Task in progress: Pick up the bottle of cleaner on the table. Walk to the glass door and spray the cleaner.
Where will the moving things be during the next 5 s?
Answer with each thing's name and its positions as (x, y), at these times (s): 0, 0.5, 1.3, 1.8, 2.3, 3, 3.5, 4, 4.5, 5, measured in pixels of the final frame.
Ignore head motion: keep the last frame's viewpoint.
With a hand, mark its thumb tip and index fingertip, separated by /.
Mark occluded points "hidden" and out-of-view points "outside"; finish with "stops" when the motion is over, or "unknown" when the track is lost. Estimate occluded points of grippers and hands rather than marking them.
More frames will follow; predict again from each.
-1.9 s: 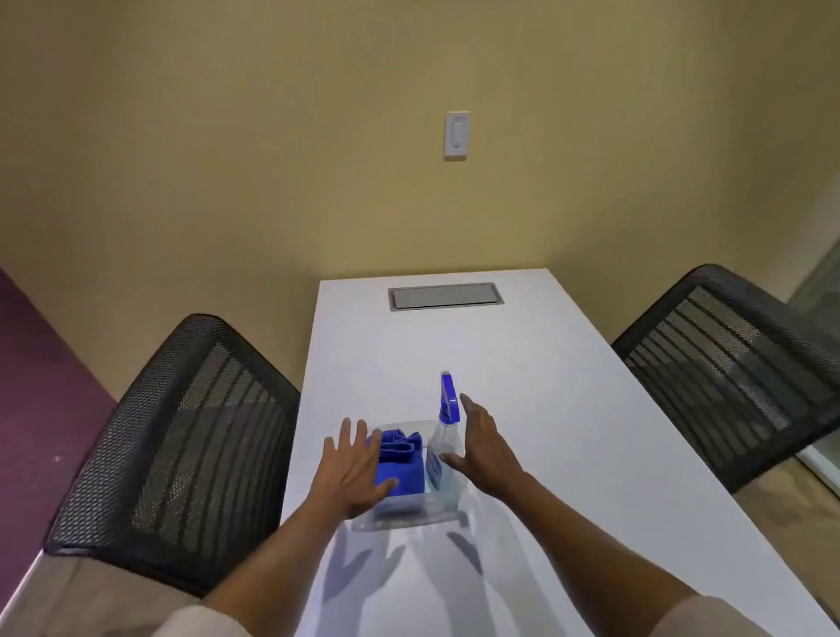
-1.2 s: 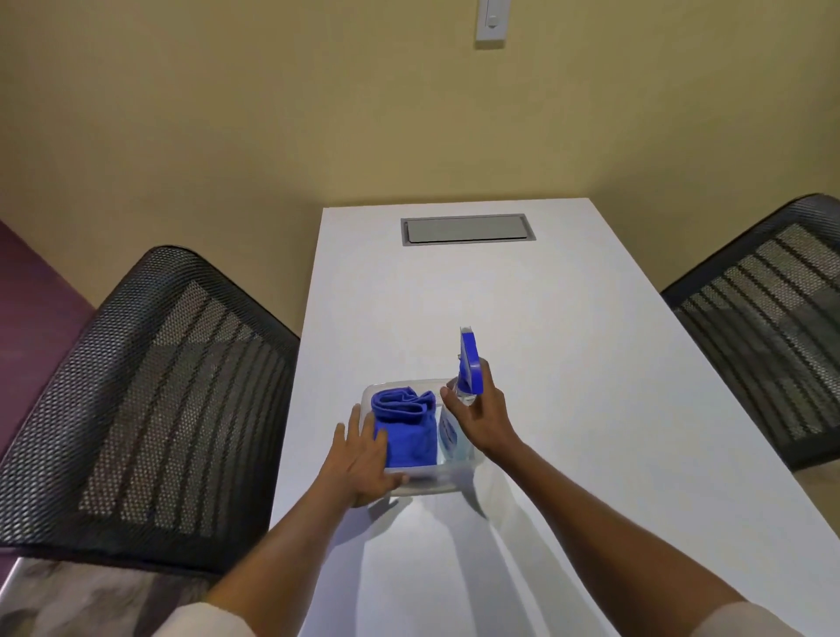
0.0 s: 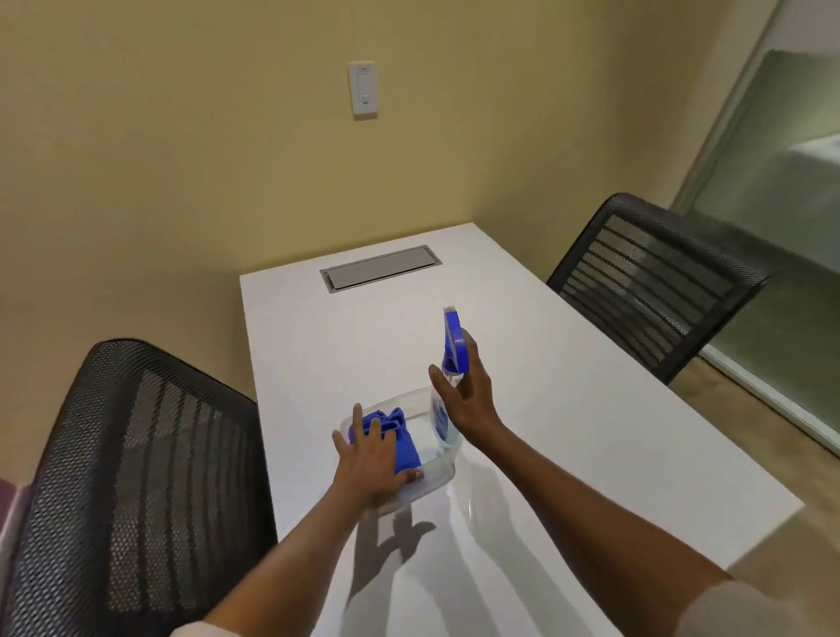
spray bottle with blue nozzle: (449, 387) (648, 474) hidden hidden hidden hidden hidden hidden hidden hidden
left hand: (423, 468)/(387, 435) (530, 509)/(520, 453) unknown
right hand: (430, 366)/(454, 331) (626, 422)/(665, 391) unknown

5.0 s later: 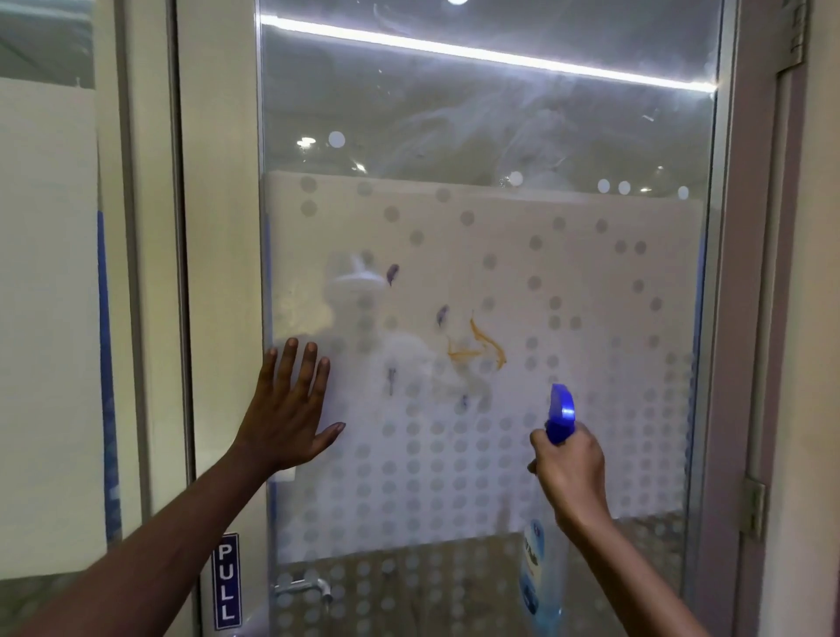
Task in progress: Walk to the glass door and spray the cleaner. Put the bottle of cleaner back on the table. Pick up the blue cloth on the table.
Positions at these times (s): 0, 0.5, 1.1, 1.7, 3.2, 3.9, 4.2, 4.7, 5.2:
spray bottle with blue nozzle: (546, 525) (484, 568) (419, 606) outside hidden hidden hidden hidden hidden
left hand: (340, 417)/(322, 353) (338, 421)/(316, 356) (328, 502)/(297, 437) outside unknown
right hand: (537, 436)/(543, 441) (457, 489)/(464, 489) (386, 523)/(391, 517) outside unknown

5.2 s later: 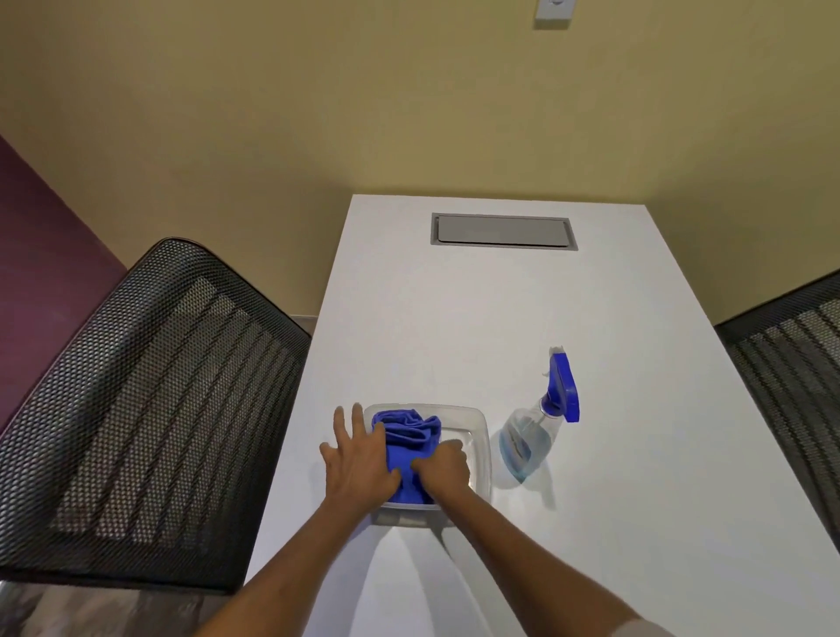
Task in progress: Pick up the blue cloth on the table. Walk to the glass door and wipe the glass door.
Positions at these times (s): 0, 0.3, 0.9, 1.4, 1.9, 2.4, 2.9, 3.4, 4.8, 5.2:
blue cloth: (408, 453) (408, 453) (409, 443) (421, 498) outside hidden hidden hidden hidden hidden
left hand: (394, 469)/(378, 427) (395, 473)/(377, 433) (388, 465)/(381, 435) (390, 498)/(405, 474) outside unknown
right hand: (413, 465)/(436, 456) (395, 474)/(417, 462) (408, 436)/(411, 434) (443, 457)/(435, 474) outside unknown

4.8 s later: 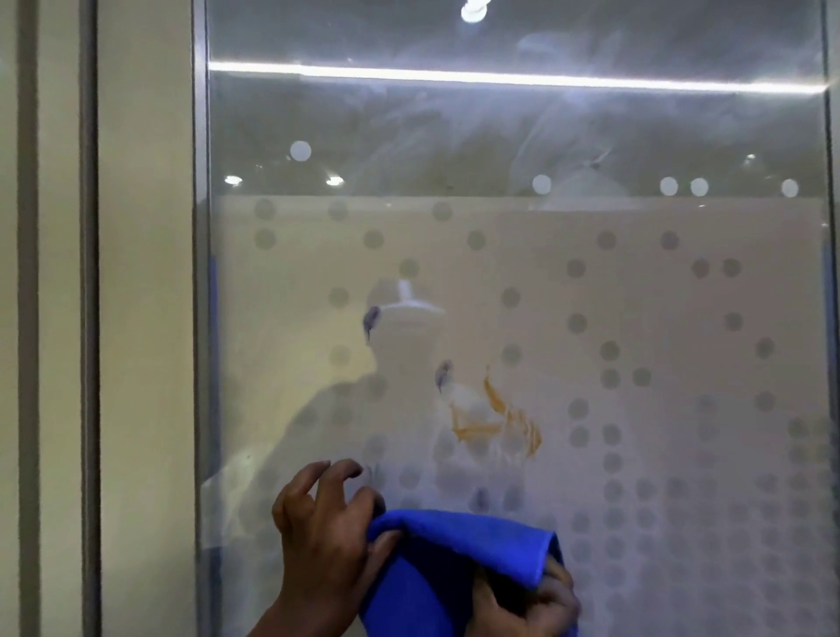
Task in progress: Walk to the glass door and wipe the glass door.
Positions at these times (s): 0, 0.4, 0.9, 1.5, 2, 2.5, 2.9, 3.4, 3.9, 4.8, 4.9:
blue cloth: (453, 571) (472, 550) (586, 527) (411, 354) (418, 567) (626, 501) (426, 418) (510, 603) (499, 398) (416, 535) (477, 554)
left hand: (394, 519)/(368, 515) (408, 518)/(358, 472) (334, 511)/(301, 431) (315, 511)/(279, 438) (313, 529)/(266, 432) (309, 512)/(253, 441) (300, 511)/(241, 438) (300, 500)/(252, 436) (293, 512)/(255, 434) (288, 540)/(251, 454) (291, 536)/(248, 453)
right hand: (486, 530)/(514, 539) (376, 544)/(445, 462) (519, 473)/(601, 445) (321, 362)/(371, 271) (334, 589)/(358, 486) (561, 447)/(636, 405) (349, 402)/(410, 328) (430, 586)/(481, 503) (421, 363)/(481, 301) (338, 555)/(341, 467) (396, 566)/(406, 477)

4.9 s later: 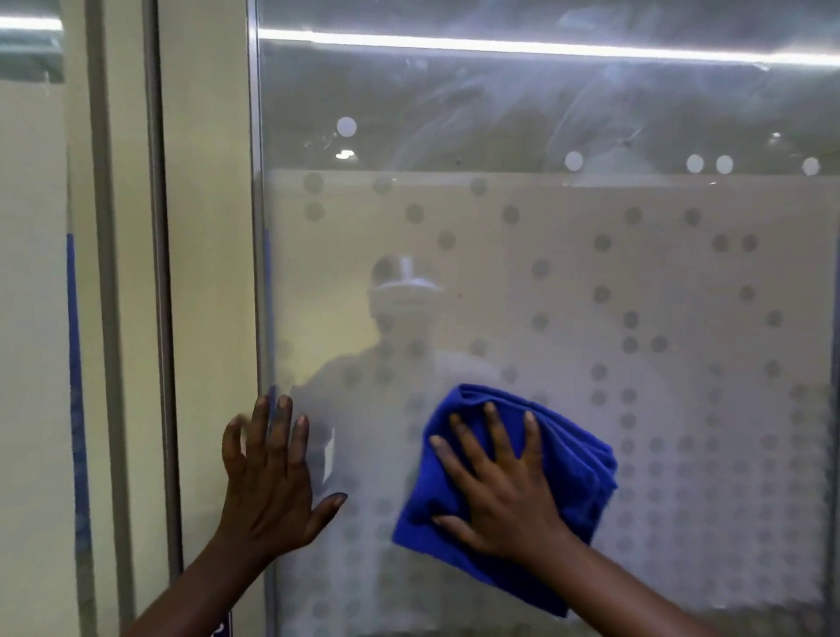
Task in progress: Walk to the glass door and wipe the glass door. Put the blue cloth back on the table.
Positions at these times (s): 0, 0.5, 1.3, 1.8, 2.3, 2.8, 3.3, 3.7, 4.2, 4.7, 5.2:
blue cloth: (507, 495) (599, 401) (595, 454) (460, 397) (460, 464) (459, 487) (315, 609) outside hidden hidden hidden
left hand: (343, 477)/(304, 405) (348, 474)/(304, 405) (345, 464)/(294, 398) (353, 475)/(300, 400) (419, 461)/(349, 416) (421, 462)/(387, 489) (271, 558)/(296, 554) outside unknown
right hand: (434, 505)/(441, 430) (531, 360)/(590, 310) (520, 445)/(566, 372) (380, 409)/(409, 322) (415, 476)/(408, 408) (451, 479)/(419, 437) (311, 567)/(303, 510) outside unknown

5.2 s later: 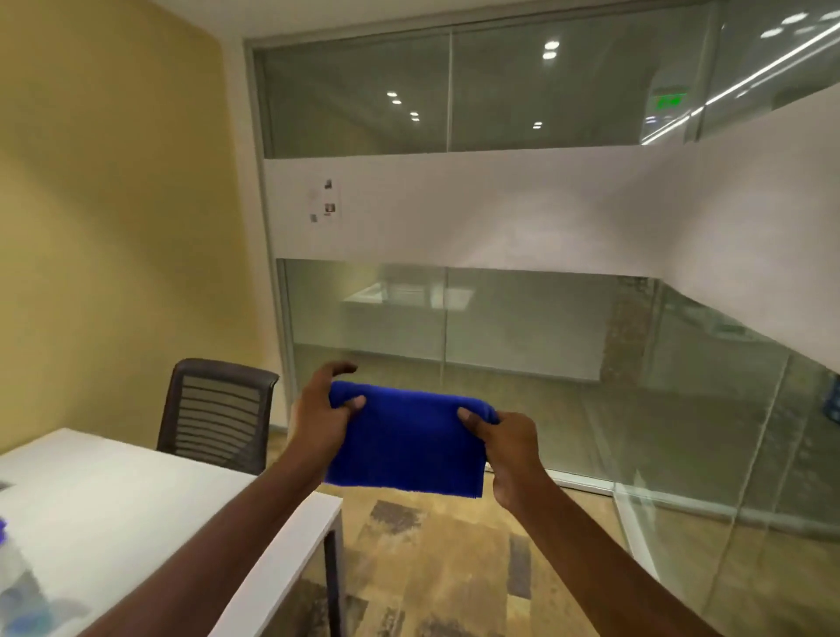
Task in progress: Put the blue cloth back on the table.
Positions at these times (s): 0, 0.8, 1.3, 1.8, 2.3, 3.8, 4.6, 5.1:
blue cloth: (409, 440) (213, 489) outside outside outside outside outside outside
left hand: (356, 402)/(359, 367) (140, 514)/(144, 470) outside outside outside outside outside outside
right hand: (457, 413)/(464, 423) (259, 444)/(259, 436) (27, 469)/(30, 488) outside outside outside outside outside

